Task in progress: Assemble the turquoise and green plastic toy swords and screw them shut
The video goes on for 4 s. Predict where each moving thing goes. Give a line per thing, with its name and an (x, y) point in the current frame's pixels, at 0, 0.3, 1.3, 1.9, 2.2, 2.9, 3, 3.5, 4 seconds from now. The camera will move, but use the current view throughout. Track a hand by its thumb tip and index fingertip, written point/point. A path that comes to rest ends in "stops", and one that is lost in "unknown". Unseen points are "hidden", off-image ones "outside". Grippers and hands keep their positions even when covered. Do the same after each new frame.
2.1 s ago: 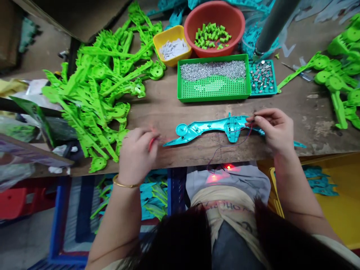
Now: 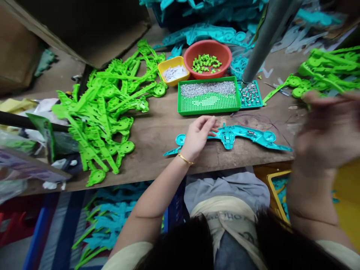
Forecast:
turquoise bow-shaped toy shell: (227, 136) (229, 136) (227, 142) (227, 142) (227, 142) (225, 144) (224, 144) (220, 143) (220, 141)
thin wire with red LEDs: hidden (252, 117) (273, 126) (272, 120) (270, 118) (268, 119) (268, 117) (265, 118) (264, 116)
left hand: (215, 119)/(217, 122) (226, 140)/(229, 136) (221, 147)/(221, 143) (220, 146)/(220, 144) (220, 146)/(220, 145) (220, 146)/(220, 145) (220, 146)/(219, 146) (202, 142)/(202, 145) (201, 140)/(201, 144)

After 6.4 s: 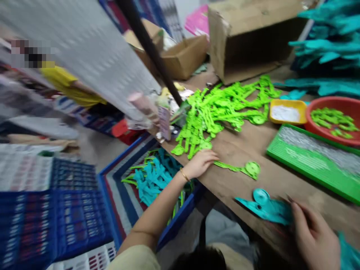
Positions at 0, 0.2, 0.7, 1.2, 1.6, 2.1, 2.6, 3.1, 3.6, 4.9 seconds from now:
thin wire with red LEDs: hidden (298, 210) (302, 208) (299, 203) (297, 200) (261, 188) (242, 173) (243, 174) (247, 176) (252, 182)
green arm half with open channel: (236, 168) (238, 165) (259, 181) (258, 179) (258, 178) (252, 180) (246, 176) (245, 174) (249, 175) (252, 182)
left hand: (218, 163)/(223, 163) (245, 167)/(244, 160) (275, 214)/(284, 200) (275, 212)/(288, 199) (268, 207)/(283, 197) (255, 190)/(256, 183) (233, 170)/(235, 170) (239, 164)/(240, 166) (243, 167)/(241, 169) (249, 177)/(251, 176)

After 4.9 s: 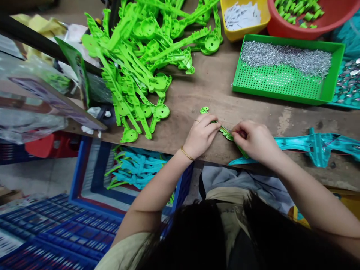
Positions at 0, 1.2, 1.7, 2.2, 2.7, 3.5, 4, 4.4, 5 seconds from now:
turquoise bow-shaped toy shell: (318, 147) (318, 147) (318, 147) (318, 147) (318, 147) (318, 147) (318, 147) (318, 147) (337, 139)
thin wire with red LEDs: (225, 132) (225, 133) (226, 134) (224, 137) (224, 139) (229, 141) (247, 145) (253, 145) (267, 138)
green arm half with open channel: (224, 132) (225, 133) (226, 133) (223, 137) (223, 139) (227, 140) (226, 138) stops
left hand: (220, 128)/(222, 126) (221, 126)/(222, 127) (222, 127)/(221, 127) (220, 133)/(217, 134) (219, 132)/(217, 134) (218, 134)/(219, 134) (229, 152)/(236, 145) (229, 151)/(235, 145) (271, 163)/(265, 142)
right hand: (234, 134)/(234, 137) (232, 137)/(231, 139) (234, 138)/(233, 139) (233, 139)/(232, 141) (231, 140)/(230, 143) (239, 152)/(237, 152) (251, 144)/(252, 146) (260, 142)/(263, 145) (267, 143)/(266, 146)

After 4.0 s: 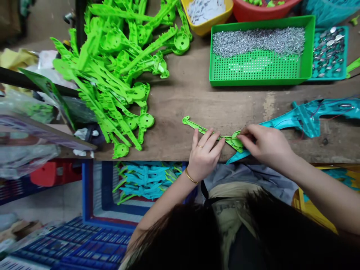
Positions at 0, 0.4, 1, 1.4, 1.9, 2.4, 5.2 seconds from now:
turquoise bow-shaped toy shell: (308, 118) (308, 118) (312, 118) (319, 116) (317, 112) (323, 111) (313, 120)
thin wire with red LEDs: (236, 138) (242, 137) (255, 127) (257, 128) (263, 129) (274, 123) (281, 123)
left hand: (220, 148)/(225, 140) (220, 147)/(225, 140) (262, 152)/(254, 132) (259, 151)/(254, 133) (258, 150)/(254, 133) (259, 151)/(254, 133) (214, 129)/(212, 129)
right hand: (240, 136)/(242, 138) (249, 133)/(253, 135) (255, 132)/(256, 135) (263, 131)/(262, 133) (268, 123)/(269, 125) (285, 122)/(280, 125) (353, 159)/(333, 143)

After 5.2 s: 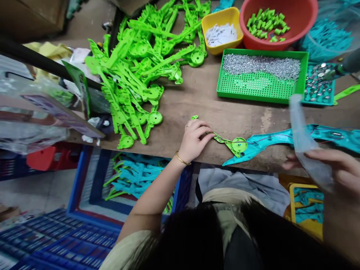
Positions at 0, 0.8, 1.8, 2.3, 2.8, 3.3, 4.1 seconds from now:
green arm half with open channel: (220, 140) (218, 138) (212, 134) (216, 137) stops
translucent plastic blade: (307, 145) (261, 129) (208, 137) (212, 141) stops
left hand: (215, 134)/(213, 134) (193, 124)/(195, 120) (196, 125)/(194, 117) (196, 124)/(193, 118) (156, 73)/(155, 61) (147, 73)/(147, 69) (174, 45)/(176, 40)
right hand: (329, 170)/(315, 155) (266, 142)/(262, 130) (218, 151)/(211, 141) (226, 148)/(228, 138) (226, 148)/(229, 137) (226, 148)/(228, 138) (225, 149)/(225, 139)

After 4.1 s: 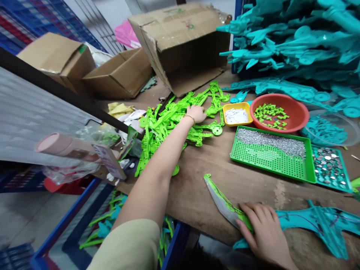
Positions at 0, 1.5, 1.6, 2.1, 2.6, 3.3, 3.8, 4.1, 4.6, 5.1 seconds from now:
turquoise bow-shaped toy shell: (327, 227) (327, 227) (327, 227) (327, 227) (327, 227) (327, 227) (326, 218) (329, 219) (325, 220) (321, 213)
translucent plastic blade: (224, 208) (227, 210) (227, 209) (227, 210) (229, 209) (232, 217) (224, 213) (220, 210) (217, 204) hidden
green arm cover half: hidden (231, 203) (231, 204) (232, 205) (233, 205) (230, 205) (221, 202) (223, 203) (223, 200) (214, 205)
left hand: (204, 115)/(206, 112) (208, 180)/(206, 178) (208, 179)/(207, 178) (211, 179)/(207, 178) (214, 180)/(209, 173) (232, 203)/(221, 191) (232, 208)/(218, 195) (213, 189)/(209, 185) (212, 186)/(209, 183) (227, 218)/(227, 207)
right hand: (239, 220)/(239, 207) (249, 231)/(245, 212) (248, 231)/(244, 212) (247, 231)/(243, 211) (245, 230)/(243, 209) (244, 234)/(245, 213) (228, 216)/(236, 215) (228, 216)/(237, 216) (219, 208)/(226, 212) (230, 219)/(230, 220)

